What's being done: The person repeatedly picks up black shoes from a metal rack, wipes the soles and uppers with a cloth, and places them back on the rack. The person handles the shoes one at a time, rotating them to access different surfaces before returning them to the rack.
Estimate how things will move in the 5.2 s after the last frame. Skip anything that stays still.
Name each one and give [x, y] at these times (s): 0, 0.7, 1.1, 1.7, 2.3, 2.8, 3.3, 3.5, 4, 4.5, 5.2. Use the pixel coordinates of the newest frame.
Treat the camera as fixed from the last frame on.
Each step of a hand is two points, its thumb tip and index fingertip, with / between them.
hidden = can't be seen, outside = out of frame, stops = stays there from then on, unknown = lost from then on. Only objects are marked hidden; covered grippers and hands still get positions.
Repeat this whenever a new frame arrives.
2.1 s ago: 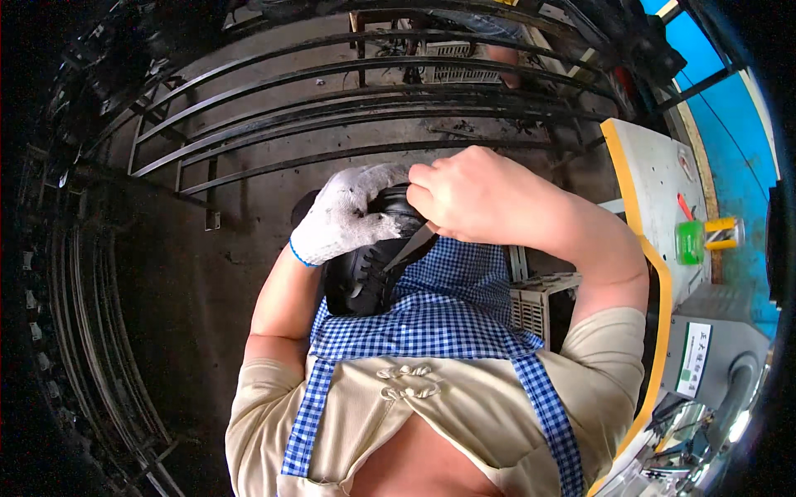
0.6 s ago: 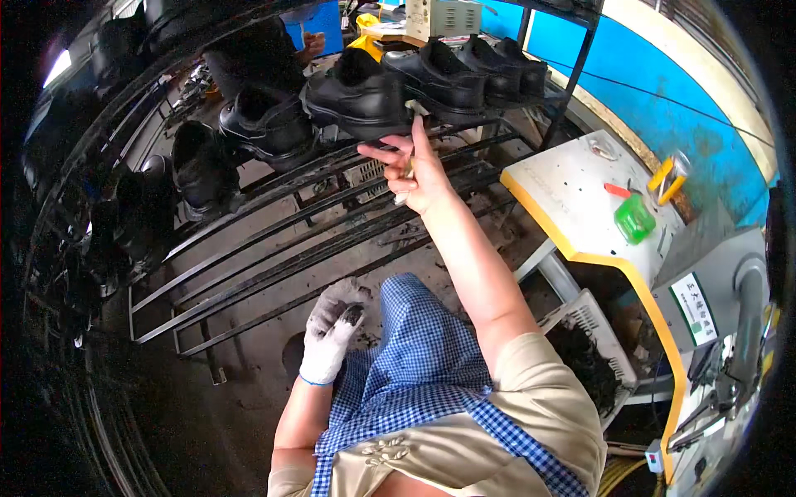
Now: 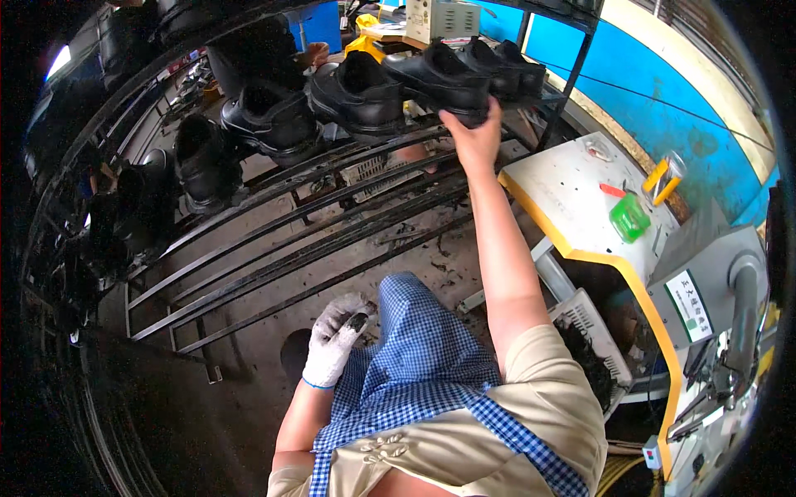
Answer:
black leather shoe: [442, 82] [393, 256] [365, 273] [311, 308] [304, 341] [315, 362] [322, 360] [322, 360] [324, 360] [327, 360] [291, 333]
yellow-handled trimming knife: [450, 217] [497, 275] [484, 253] hidden hidden [335, 316] [340, 319] [346, 314] [356, 306] [354, 306] [391, 313]
left hand: [361, 321]/[360, 306] [320, 286]/[337, 269] [282, 290]/[309, 276] [266, 300]/[245, 282] [271, 320]/[247, 290] [324, 349]/[306, 306] [333, 346]/[313, 306] [331, 346]/[312, 306] [334, 345]/[317, 306] [336, 344]/[318, 306] [207, 322]/[223, 302]
right hand: [444, 113]/[486, 96] [494, 257]/[485, 248] [444, 284]/[457, 243] [431, 299]/[425, 256] [378, 302]/[364, 284] [360, 320]/[336, 315] [363, 321]/[337, 316] [374, 314]/[348, 312] [371, 313]/[345, 313] [368, 314]/[344, 313] [382, 358]/[365, 310]

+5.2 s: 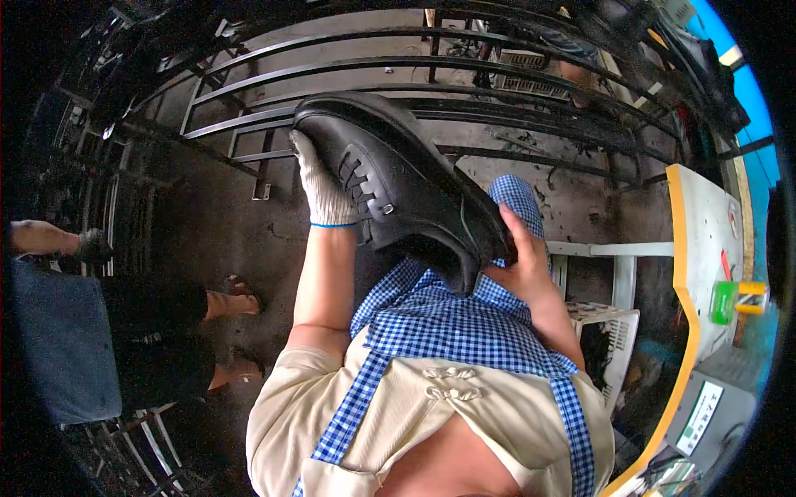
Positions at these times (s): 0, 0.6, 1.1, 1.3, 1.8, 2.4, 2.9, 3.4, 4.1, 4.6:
black leather shoe: [404, 186] [454, 174] [495, 171] [417, 140] [440, 184] [411, 182] [407, 185] [408, 186] [402, 195] [430, 188]
yellow-handled trimming knife: [526, 226] [532, 241] [557, 186] [547, 185] [521, 182] [485, 179] [482, 177] [480, 175] [453, 194] [587, 130]
left hand: [292, 132]/[323, 116] [338, 141]/[346, 130] [453, 208]/[459, 180] [388, 126]/[394, 112] [415, 192]/[423, 167] [424, 204]/[425, 166] [418, 239]/[440, 200] [402, 232]/[437, 203] [420, 239]/[439, 218] [410, 238]/[433, 213]
right hand: [476, 263]/[501, 206] [533, 214]/[515, 205] [500, 206]/[540, 141] [474, 250]/[508, 170] [519, 227]/[534, 177] [513, 202]/[483, 179] [508, 199]/[476, 176] [501, 193]/[474, 173] [470, 183]/[472, 174] [538, 143]/[537, 143]

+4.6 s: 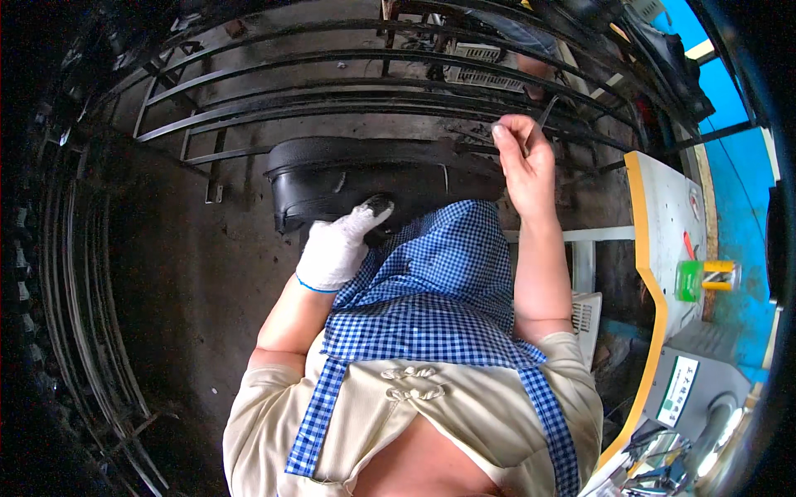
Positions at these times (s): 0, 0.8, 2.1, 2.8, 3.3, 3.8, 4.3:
black leather shoe: [379, 183] [462, 181] [648, 30] stops
black leather shoe: hidden [660, 56] [660, 56] [683, 87] [677, 88] [709, 165] [481, 189]
yellow-handled trimming knife: [542, 119] [527, 194] [595, 123] [662, 133] [697, 142] [646, 159] [537, 196]
left hand: [362, 235]/[384, 208] [392, 221]/[397, 200] [383, 228]/[393, 210] [375, 226]/[383, 211] [386, 226]/[394, 212] [394, 221]/[401, 212] [434, 190]/[436, 152]
right hand: [492, 133]/[491, 133] [482, 206]/[500, 156] [644, 93]/[621, 82] [664, 91]/[683, 119] [669, 110]/[680, 115] [683, 182]/[718, 220] [480, 215]/[520, 157]

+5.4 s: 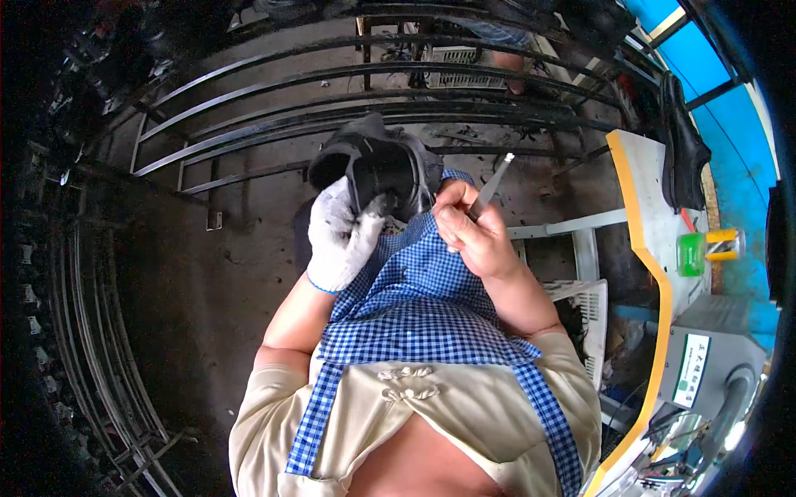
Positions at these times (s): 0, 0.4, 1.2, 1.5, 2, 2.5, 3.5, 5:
black leather shoe: [377, 171] [378, 150] [341, 213] [372, 238] [371, 264] [370, 222] [385, 186] [347, 207]
yellow-handled trimming knife: [486, 194] [477, 202] [455, 224] [447, 232] [438, 256] [452, 254] [469, 252] [411, 202]
left hand: [387, 207]/[391, 187] [416, 265]/[417, 251] [330, 193]/[313, 144] [385, 218]/[380, 164] [422, 246]/[424, 189] [355, 200]/[351, 151] [298, 187]/[295, 150] [360, 215]/[362, 199]
right hand: [445, 209]/[442, 212] [449, 199]/[413, 201] [440, 202]/[426, 188] [434, 205]/[410, 187] [455, 223]/[460, 219] [441, 197]/[444, 176] [458, 220]/[451, 209] [431, 216]/[396, 200]

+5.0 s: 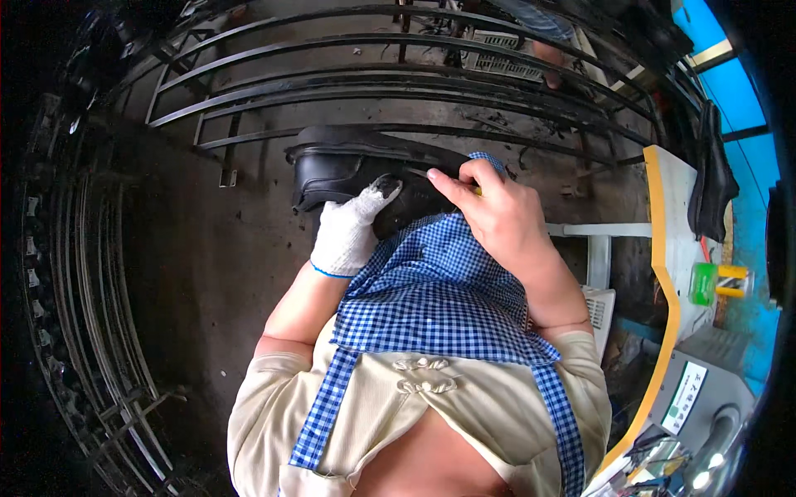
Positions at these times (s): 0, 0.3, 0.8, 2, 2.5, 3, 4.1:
black leather shoe: [379, 176] [377, 176] [379, 173] [381, 175] [370, 176] [371, 166] [397, 182]
yellow-handled trimming knife: [448, 180] [445, 177] [446, 167] hidden [420, 203] [417, 200] [464, 190]
left hand: [390, 186]/[394, 170] [391, 213]/[400, 186] [378, 205]/[400, 187] [405, 199]/[405, 185] [407, 205]/[406, 188] [409, 205]/[408, 194] [402, 199]/[404, 180]
right hand: [465, 198]/[432, 176] [464, 195]/[430, 173] [456, 189]/[440, 164] [444, 157]/[450, 153] [436, 188]/[435, 172] [436, 177]/[446, 174] [481, 212]/[453, 189]

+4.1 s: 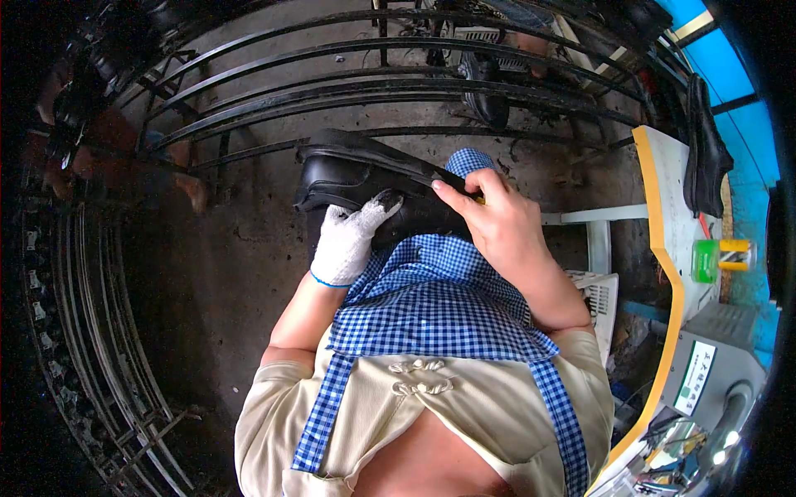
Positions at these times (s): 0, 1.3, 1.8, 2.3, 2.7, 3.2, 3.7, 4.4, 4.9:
black leather shoe: [383, 186] [383, 187] [387, 186] [387, 186] [387, 187] [387, 186] [387, 187] [415, 181] [436, 178]
left hand: [390, 203]/[390, 184] [395, 210]/[395, 188] [394, 200]/[396, 183] [391, 202]/[391, 184] [395, 203]/[397, 186] [392, 202]/[394, 185] [395, 205]/[394, 185] [343, 169]/[363, 156] [386, 214]/[393, 192]
right hand: [469, 209]/[438, 189] [460, 203]/[437, 183] [461, 203]/[441, 186] [462, 205]/[442, 188] [465, 208]/[446, 193] [472, 211]/[454, 194] [456, 202]/[437, 186] [478, 218]/[514, 152] [482, 188]/[506, 159]

